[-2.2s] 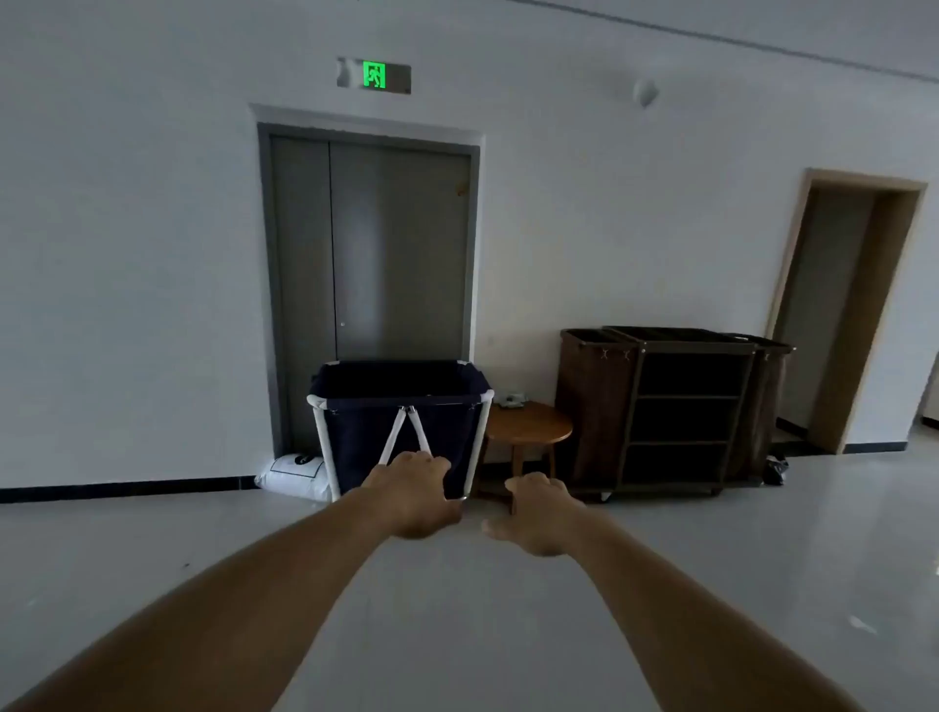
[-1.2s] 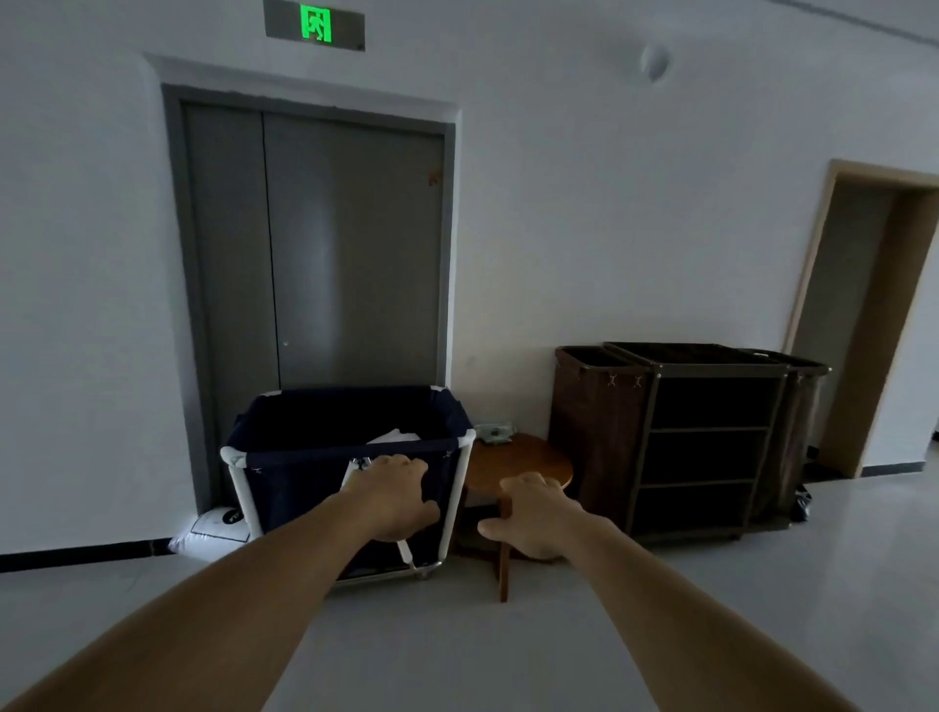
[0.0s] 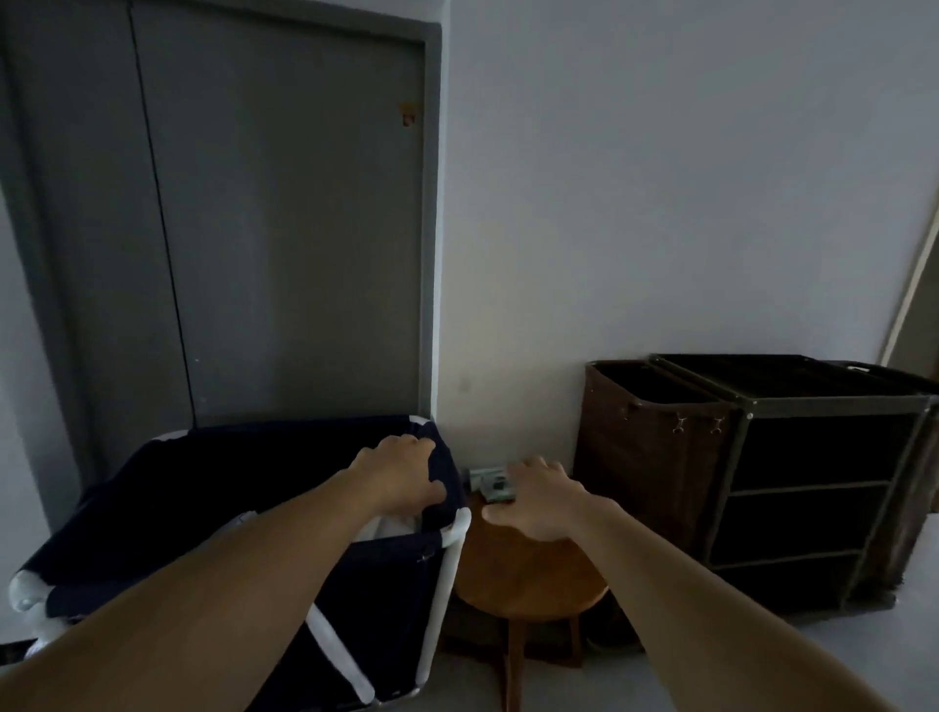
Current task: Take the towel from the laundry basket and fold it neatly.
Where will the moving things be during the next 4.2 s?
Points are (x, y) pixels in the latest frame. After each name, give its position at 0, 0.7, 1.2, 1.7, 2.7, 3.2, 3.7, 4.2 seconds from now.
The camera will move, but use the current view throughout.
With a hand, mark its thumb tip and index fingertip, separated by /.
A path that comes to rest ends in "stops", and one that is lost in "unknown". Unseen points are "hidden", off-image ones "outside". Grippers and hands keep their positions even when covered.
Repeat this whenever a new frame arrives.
white towel: (384, 527) (384, 527) (384, 527) (384, 527) (347, 508) (388, 401) (461, 356) (546, 424)
left hand: (444, 483)/(430, 444) (419, 419)/(407, 405) (386, 415)/(375, 407) (347, 454)/(334, 452) (345, 500)/(337, 478) (384, 407)/(373, 393) (457, 338)/(450, 328) (525, 397)/(527, 405)
right hand: (480, 507)/(500, 467) (442, 430)/(458, 410) (400, 420)/(409, 403) (360, 458)/(368, 442) (357, 494)/(362, 487) (387, 381)/(384, 372) (463, 330)/(475, 315) (543, 396)/(551, 378)

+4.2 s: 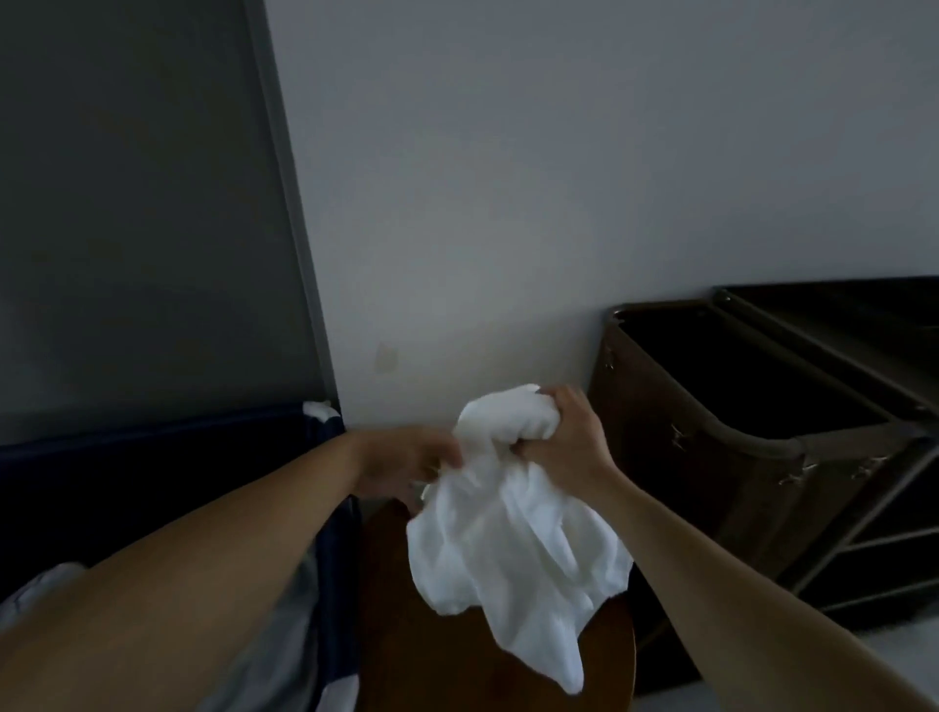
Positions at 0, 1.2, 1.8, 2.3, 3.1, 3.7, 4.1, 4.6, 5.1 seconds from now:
white towel: (514, 536) (533, 526) (576, 514) (576, 487) (559, 492) (565, 505) (556, 482) (560, 534) (574, 522)
left hand: (466, 466)/(475, 469) (504, 467)/(535, 464) (552, 425)/(548, 405) (536, 439)/(540, 416) (487, 371)/(479, 384) (533, 416)/(537, 423) (539, 360)/(540, 363) (549, 421)/(544, 431) (543, 401)/(546, 410)
right hand: (512, 447)/(531, 405) (565, 438)/(555, 426) (547, 386)/(549, 374) (570, 355)/(568, 363) (585, 428)/(598, 431) (566, 431)/(573, 413) (565, 446)/(569, 449) (564, 422)/(561, 427) (584, 425)/(573, 423)

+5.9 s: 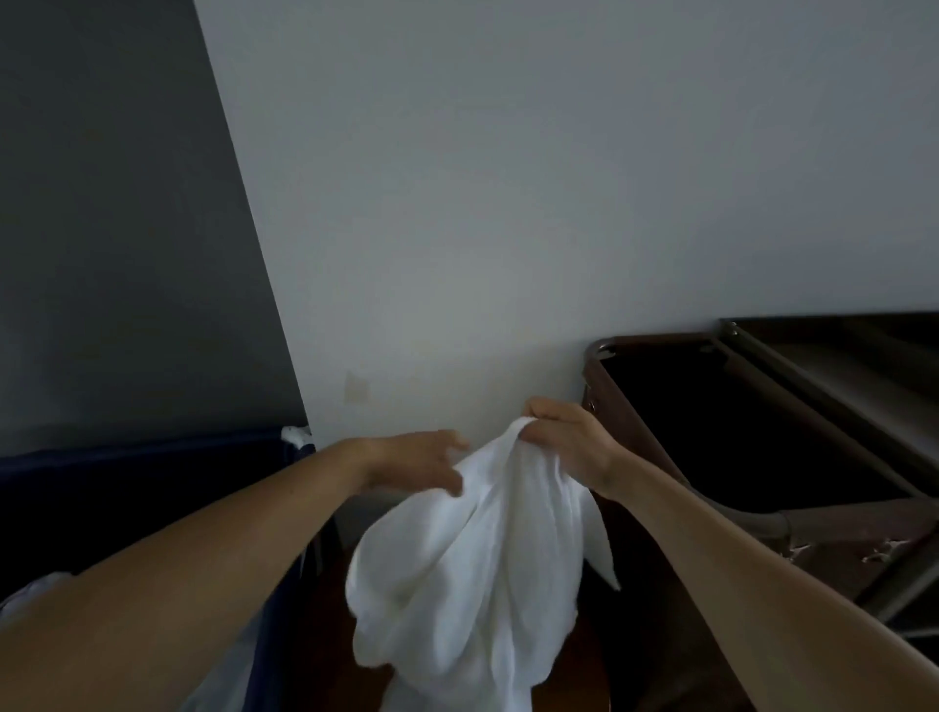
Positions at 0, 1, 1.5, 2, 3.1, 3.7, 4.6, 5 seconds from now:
white towel: (477, 573) (471, 528) (481, 559) stops
left hand: (458, 489)/(472, 471) (461, 343)/(482, 351) (486, 425)/(495, 424) (448, 388)/(450, 391) (505, 383)/(509, 416) (489, 407)/(488, 419) (499, 409)/(521, 402) (502, 402)/(515, 410)
right hand: (518, 433)/(531, 445) (509, 460)/(496, 467) (512, 416)/(522, 433) (563, 442)/(564, 460) (517, 394)/(515, 412) (509, 393)/(507, 403) (497, 396)/(500, 372) (502, 387)/(510, 388)

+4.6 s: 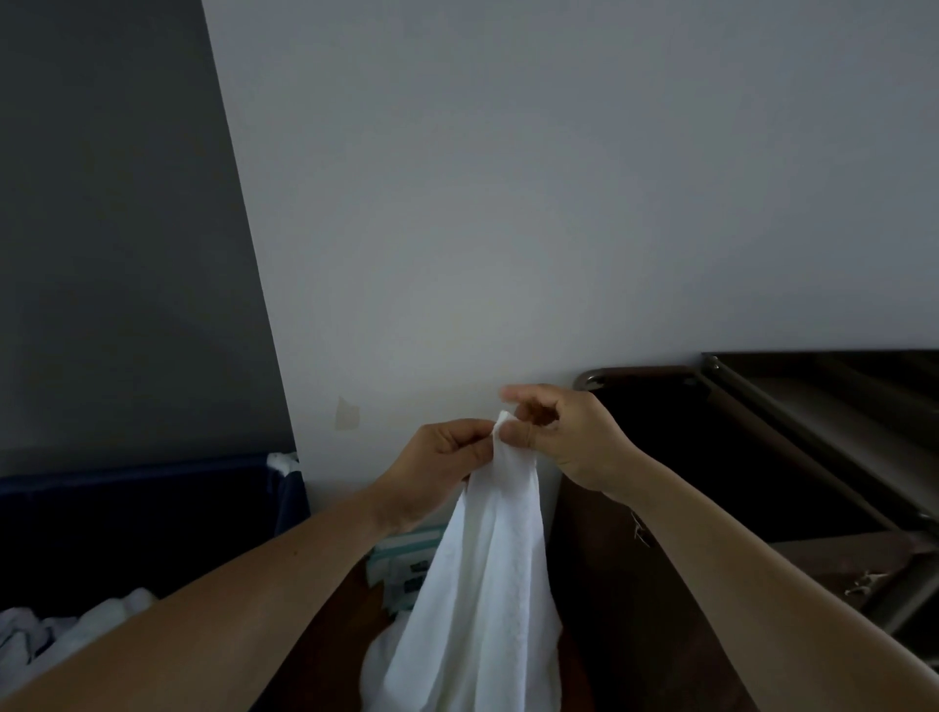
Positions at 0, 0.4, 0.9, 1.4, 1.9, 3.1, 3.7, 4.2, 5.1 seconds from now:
white towel: (481, 587) (478, 587) (499, 478) (492, 469) (510, 452) (537, 466) (551, 468) (554, 473) (547, 475)
left hand: (496, 441)/(517, 434) (499, 434)/(511, 442) (443, 404)/(450, 360) (476, 356)/(486, 352) (472, 456)/(464, 466) (522, 410)/(510, 365) (477, 435)/(479, 448) (518, 481)/(522, 429) (521, 485)/(511, 477)
right hand: (495, 428)/(498, 405) (499, 419)/(507, 421) (537, 254)/(526, 261) (477, 270)/(474, 278) (522, 206)/(519, 214) (577, 171)/(566, 177) (617, 183)/(611, 186) (593, 182)/(584, 187) (574, 194)/(569, 199)

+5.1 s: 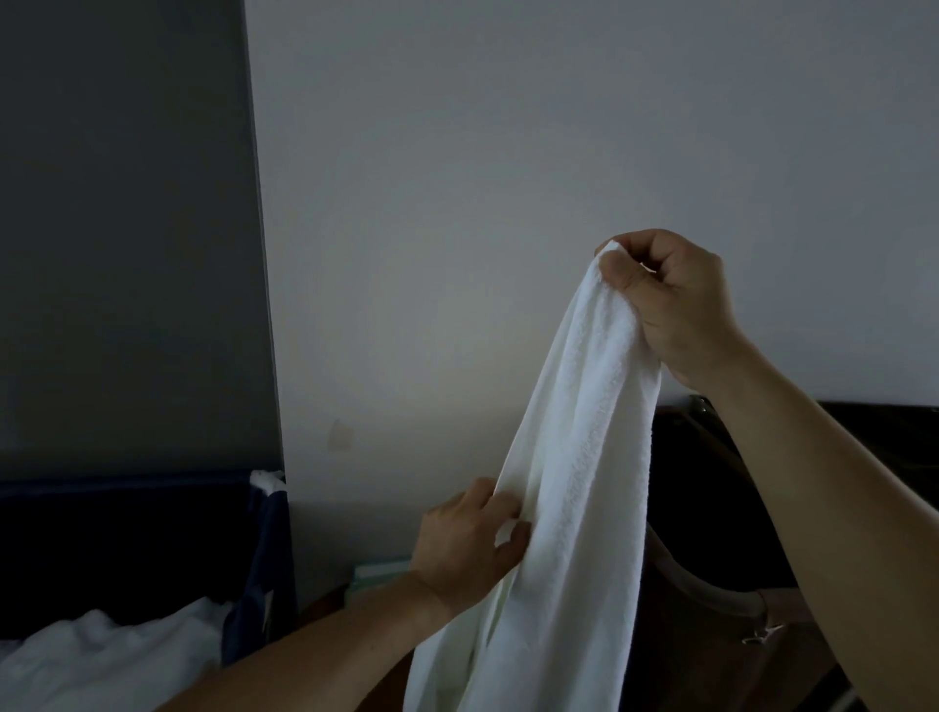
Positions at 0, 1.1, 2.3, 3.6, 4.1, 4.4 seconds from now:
white towel: (560, 514) (550, 510) (490, 557) (538, 501) (539, 503) (506, 499)
left hand: (528, 522)/(516, 512) (425, 497)/(418, 523) (498, 388)/(499, 403) (417, 574)/(421, 515) (390, 534)/(387, 542) (307, 447)/(307, 457)
right hand: (606, 250)/(599, 253) (654, 243)/(647, 246) (531, 367)/(524, 370) (593, 262)/(604, 273) (591, 265)/(602, 275) (602, 296)/(614, 312)

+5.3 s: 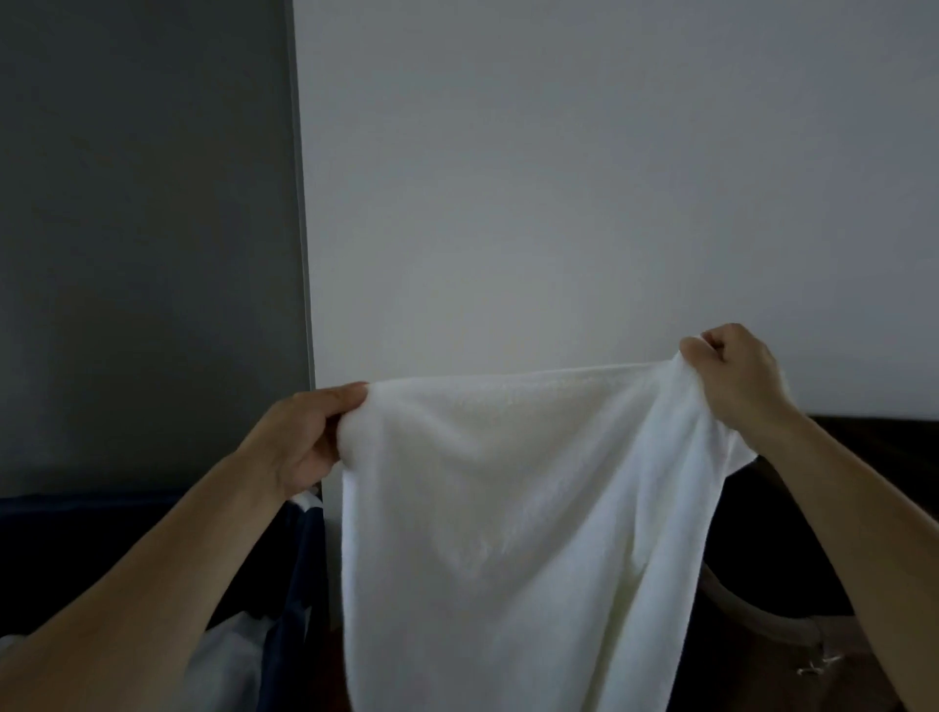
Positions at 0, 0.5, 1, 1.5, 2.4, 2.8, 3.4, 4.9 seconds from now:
white towel: (521, 529) (539, 581) (527, 594) (540, 569) (513, 508) (488, 466) (495, 494) (494, 535)
left hand: (365, 395)/(376, 395) (547, 421)/(559, 419) (536, 454)/(540, 435) (527, 416)/(553, 392) (451, 299)/(478, 268) (338, 252)/(354, 226) (314, 298)/(327, 279) (365, 333)/(366, 334)
right hand: (684, 338)/(689, 353) (554, 412)/(562, 425) (550, 444)/(539, 454) (615, 451)/(598, 408) (654, 554)/(639, 539) (654, 405)/(678, 402) (661, 328)/(673, 308) (652, 354)/(655, 368)

